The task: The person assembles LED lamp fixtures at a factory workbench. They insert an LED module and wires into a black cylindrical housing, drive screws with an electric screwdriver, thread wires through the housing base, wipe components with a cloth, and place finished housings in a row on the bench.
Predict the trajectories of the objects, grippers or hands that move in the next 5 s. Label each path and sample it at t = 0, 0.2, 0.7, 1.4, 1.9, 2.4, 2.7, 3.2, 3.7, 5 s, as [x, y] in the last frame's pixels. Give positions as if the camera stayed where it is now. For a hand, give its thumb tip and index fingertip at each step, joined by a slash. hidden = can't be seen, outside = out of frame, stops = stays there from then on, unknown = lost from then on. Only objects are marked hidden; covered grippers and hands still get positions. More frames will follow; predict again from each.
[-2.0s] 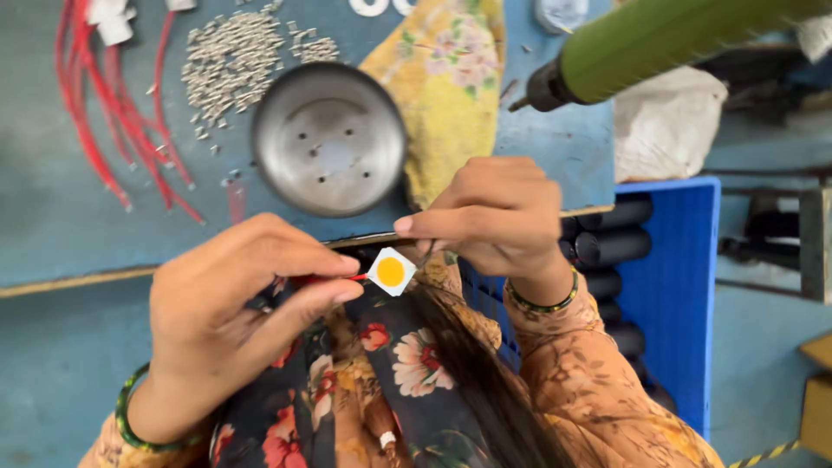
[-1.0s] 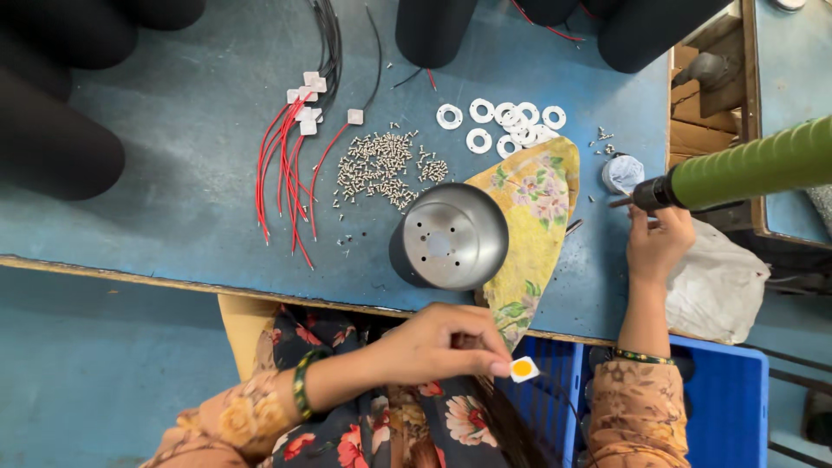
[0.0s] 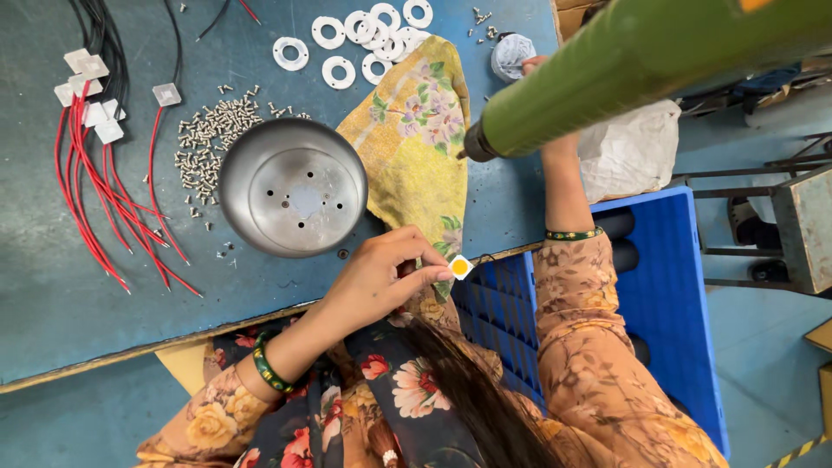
LED module with red and black wires: [460, 268] [456, 267] [449, 276] [441, 278] [447, 302] [270, 355] [304, 360] [310, 325] [309, 294] [260, 300]
thin paste applicator stick: [520, 70] [520, 69] [535, 64] [533, 77] [569, 59] [516, 189] [386, 278] [252, 309] [335, 259] [303, 298]
left hand: [444, 274]/[441, 269] [440, 274]/[439, 271] [433, 283]/[433, 276] [426, 288]/[425, 280] [429, 314]/[426, 303] [241, 384]/[248, 362] [273, 373]/[287, 358] [291, 329]/[286, 339] [298, 295]/[286, 302] [245, 306]/[231, 322]
right hand: [529, 72]/[533, 66] [532, 62]/[533, 63] [568, 64]/[565, 54] [557, 64]/[551, 65] [587, 65]/[584, 59] [555, 184]/[550, 175] [458, 242]/[448, 228] [319, 284]/[305, 275] [384, 249]/[375, 236] [360, 271]/[353, 261]

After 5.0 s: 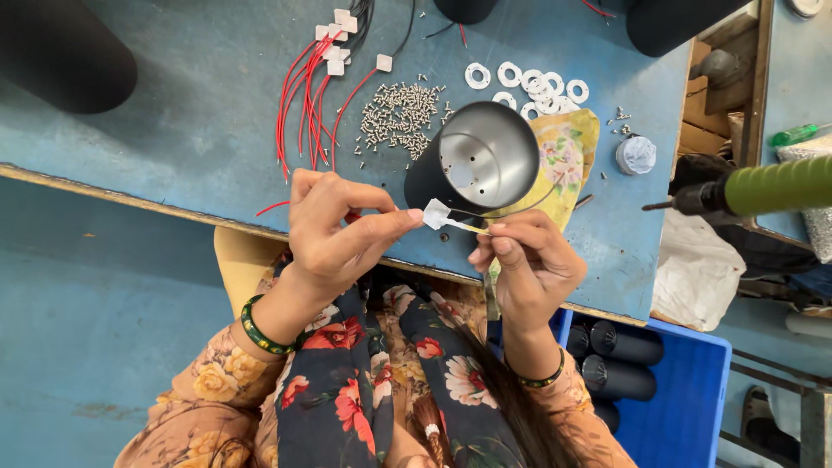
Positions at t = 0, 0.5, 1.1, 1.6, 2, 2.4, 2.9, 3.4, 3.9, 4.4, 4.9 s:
LED module with red and black wires: [435, 214] [440, 224] [435, 224] [402, 229] [406, 250] [393, 239] [405, 232] [425, 244] [448, 244] [467, 262] [443, 266]
left hand: [413, 217]/[417, 217] [424, 226]/[419, 224] [418, 225]/[416, 225] [383, 223]/[388, 218] [394, 241]/[399, 229] [373, 231]/[383, 218] [382, 229]/[390, 214] [404, 244]/[405, 226] [405, 244]/[414, 215] [404, 230]/[426, 207] [380, 250]/[398, 208]
right hand: [500, 235]/[495, 227] [486, 250]/[488, 243] [503, 246]/[510, 242] [787, 315]/[778, 304] [706, 190]/[717, 184] [653, 177]/[657, 172] [609, 260]/[611, 233] [444, 273]/[449, 258] [464, 251]/[466, 241] [453, 263]/[445, 249] [472, 258]/[472, 248]

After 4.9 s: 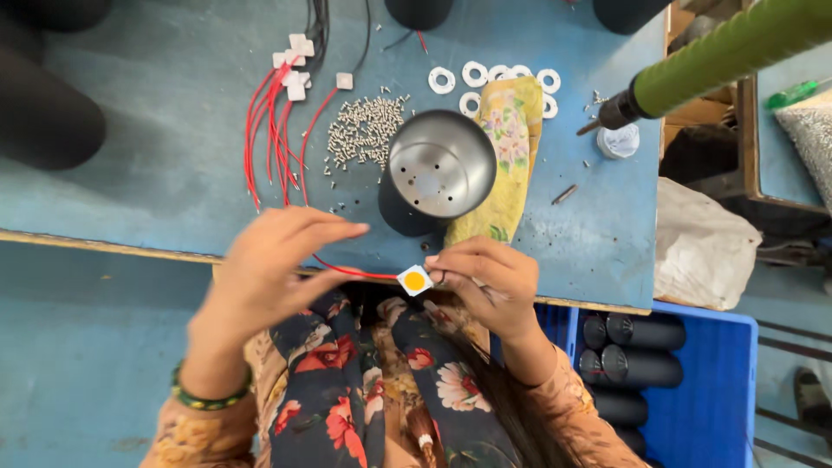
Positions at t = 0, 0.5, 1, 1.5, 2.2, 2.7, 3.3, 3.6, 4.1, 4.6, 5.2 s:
LED module with red and black wires: [415, 279] [452, 320] [536, 168] [534, 138] [524, 184] [527, 183] [527, 184] [527, 185] [530, 179] [506, 153] [458, 147]
left hand: [346, 272]/[355, 228] [343, 225]/[348, 211] [399, 168]/[399, 143] [415, 144]/[405, 125] [418, 180]/[407, 165] [424, 181]/[421, 164] [423, 162]/[416, 145] [424, 165]/[414, 150] [425, 185]/[418, 168] [423, 191]/[418, 180] [409, 193]/[402, 174]
right hand: [444, 268]/[440, 258] [480, 254]/[461, 252] [539, 136]/[547, 133] [504, 127]/[521, 126] [487, 140]/[509, 136] [486, 144]/[504, 138] [487, 146]/[510, 140] [487, 144]/[510, 140] [488, 138]/[507, 132] [464, 145]/[471, 135] [449, 174]/[462, 155]

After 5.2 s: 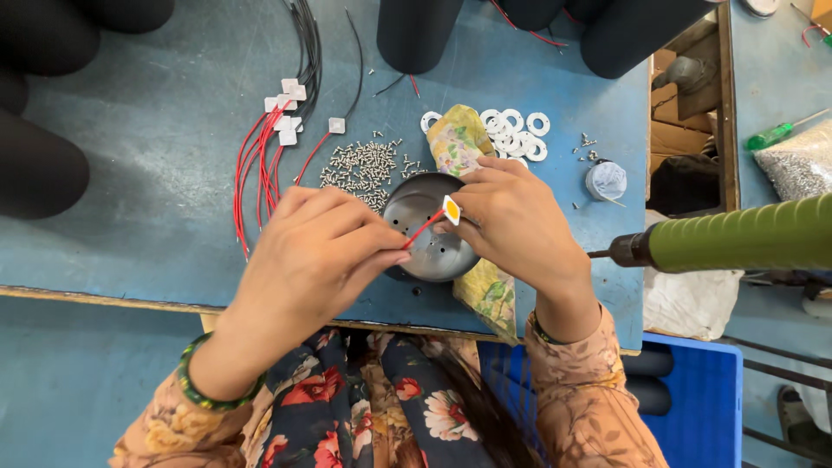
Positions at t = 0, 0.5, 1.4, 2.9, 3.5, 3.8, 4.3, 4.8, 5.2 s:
LED module with red and black wires: [451, 209] [448, 202] [442, 204] [378, 245] [389, 243] [377, 245] [364, 295] hidden hidden
black cylindrical lamp housing: [430, 229] [430, 229] [430, 229] [430, 229] [430, 229] [430, 229] [379, 288] [335, 342] [356, 343]
yellow floral cloth: [473, 214] [473, 214] [473, 214] [473, 214] [491, 202] [479, 193] [431, 179] [237, 269] [237, 269]
left hand: [402, 261]/[395, 243] [399, 248]/[388, 236] [424, 292]/[394, 208] [384, 267]/[370, 236] [390, 262]/[372, 236] [382, 265]/[368, 235] [369, 320]/[354, 286] [277, 406]/[301, 374] [311, 390]/[332, 356]
right hand: [441, 231]/[454, 212] [467, 216]/[468, 197] [457, 213]/[459, 196] [411, 326]/[444, 203] [464, 252]/[468, 183] [397, 325]/[446, 193] [356, 350]/[409, 229] [322, 398]/[366, 282] [328, 392]/[387, 291]

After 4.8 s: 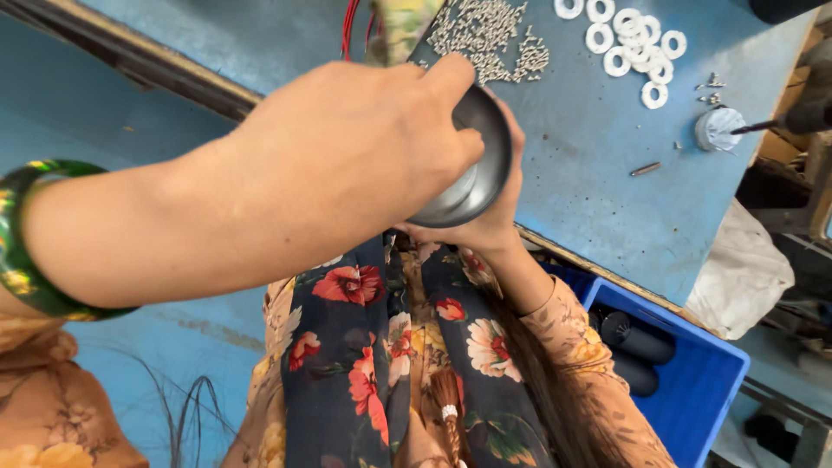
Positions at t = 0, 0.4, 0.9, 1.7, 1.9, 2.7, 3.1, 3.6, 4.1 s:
black cylindrical lamp housing: [443, 156] [463, 165] [442, 179] [440, 185] [443, 186] [446, 178] [453, 176] [472, 192] [467, 204]
left hand: [386, 184]/[424, 154] [418, 183]/[457, 148] [406, 216]/[432, 181] [410, 211]/[426, 185] [414, 207]/[427, 185] [425, 202]/[437, 178] [440, 194]/[441, 184] [400, 247]/[417, 201] [407, 278]/[407, 179]
right hand: [396, 225]/[489, 108] [401, 222]/[508, 124] [391, 246]/[495, 135] [391, 250]/[502, 134] [391, 247]/[498, 137] [396, 245]/[501, 131] [402, 241]/[506, 130] [488, 166]/[490, 121] [510, 146]/[462, 129]

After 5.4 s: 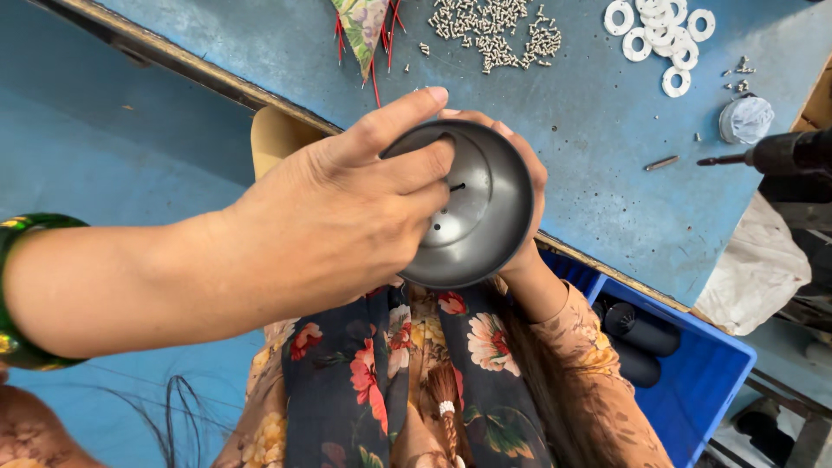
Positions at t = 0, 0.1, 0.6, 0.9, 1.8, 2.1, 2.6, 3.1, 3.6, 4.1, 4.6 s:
black cylindrical lamp housing: [455, 203] [455, 202] [459, 195] [462, 195] [498, 199] [498, 195] [501, 208] [546, 181] [539, 182] [530, 185] [541, 181]
left hand: [380, 225]/[381, 199] [378, 222]/[381, 195] [371, 234]/[378, 205] [384, 220]/[389, 200] [438, 276]/[447, 196] [433, 276]/[436, 195] [459, 273]/[473, 198] [485, 160]/[513, 119] [570, 17]/outside [558, 8]/outside [545, 16]/outside
right hand: [509, 148]/[457, 127] [482, 175]/[479, 127] [454, 184]/[505, 128] [495, 161]/[493, 124] [452, 235]/[557, 141] [489, 224]/[554, 136] [459, 216]/[529, 146] [493, 225]/[554, 160] [495, 216]/[542, 161] [497, 227]/[539, 168] [505, 233]/[540, 171]

